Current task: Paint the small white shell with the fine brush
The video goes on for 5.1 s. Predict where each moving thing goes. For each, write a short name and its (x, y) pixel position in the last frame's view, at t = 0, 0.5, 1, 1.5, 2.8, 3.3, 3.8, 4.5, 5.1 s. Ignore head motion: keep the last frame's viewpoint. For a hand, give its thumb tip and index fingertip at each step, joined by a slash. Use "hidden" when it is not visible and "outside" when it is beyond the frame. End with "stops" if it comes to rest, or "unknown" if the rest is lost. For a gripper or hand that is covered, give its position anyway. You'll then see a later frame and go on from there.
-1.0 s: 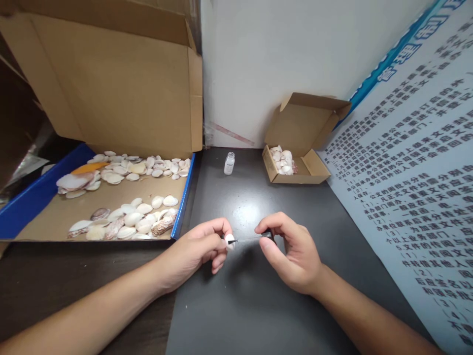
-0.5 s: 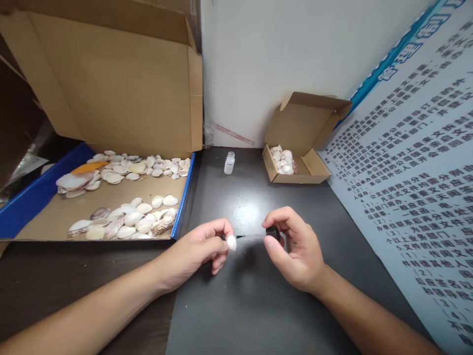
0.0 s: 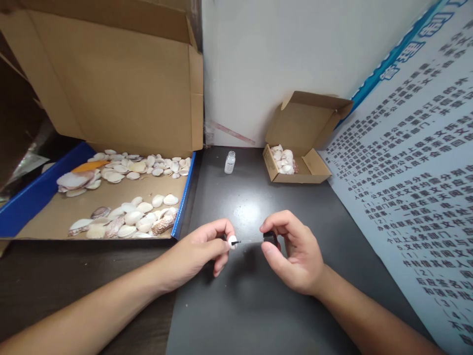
left hand: (235, 246)/(230, 246) (238, 248)/(231, 249) (240, 248)/(231, 248) (243, 248)/(232, 248) (244, 248)/(232, 250) (238, 248)/(230, 249) stops

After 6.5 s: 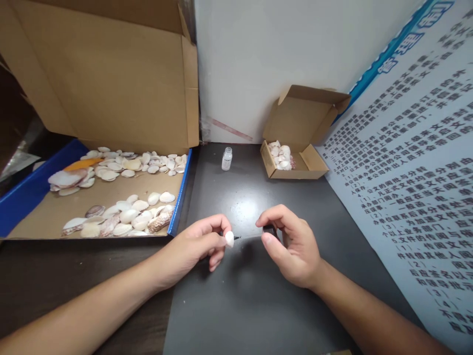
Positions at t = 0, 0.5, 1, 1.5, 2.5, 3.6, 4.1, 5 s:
left hand: (232, 242)/(227, 242) (233, 242)/(227, 242) (231, 240)/(226, 239) (233, 237)/(226, 240) (232, 234)/(225, 237) (231, 233)/(219, 236) stops

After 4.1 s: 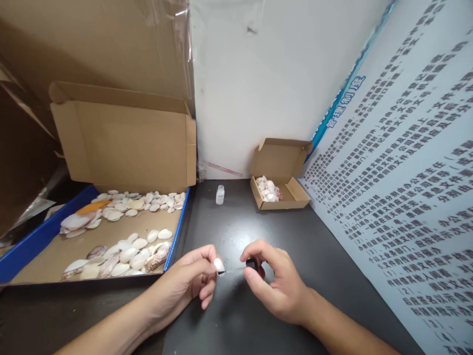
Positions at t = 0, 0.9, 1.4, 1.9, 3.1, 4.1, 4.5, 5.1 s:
fine brush with black cap: (243, 268) (246, 268) (246, 265) (245, 264) (246, 260) (246, 259) (244, 261) (244, 263)
right hand: (247, 273)/(242, 267) (249, 268)/(244, 266) (249, 267)/(244, 264) (249, 267)/(243, 263) (248, 263)/(247, 258) stops

